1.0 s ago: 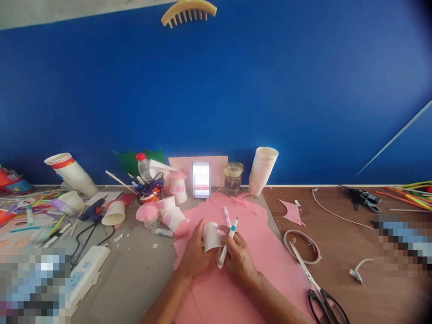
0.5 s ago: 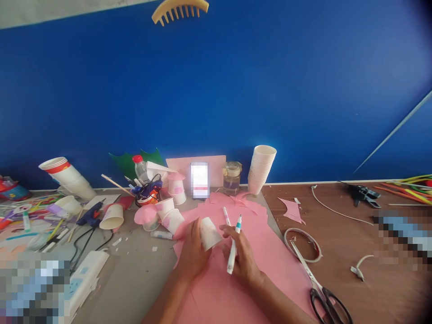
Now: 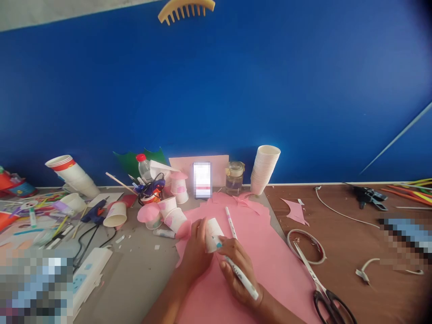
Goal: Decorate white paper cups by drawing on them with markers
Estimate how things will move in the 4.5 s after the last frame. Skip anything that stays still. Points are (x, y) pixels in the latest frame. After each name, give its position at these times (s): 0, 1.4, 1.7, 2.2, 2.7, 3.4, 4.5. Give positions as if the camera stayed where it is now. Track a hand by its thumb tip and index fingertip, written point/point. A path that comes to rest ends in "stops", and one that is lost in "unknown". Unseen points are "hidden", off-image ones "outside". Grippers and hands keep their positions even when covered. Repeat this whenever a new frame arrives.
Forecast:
white marker with blue tip: (240, 274) (238, 281) (236, 282) (237, 271) (237, 269) stops
right hand: (225, 263)/(216, 255) (225, 271)/(214, 258) (221, 268)/(212, 260) (225, 257)/(219, 248) (226, 255)/(221, 248) stops

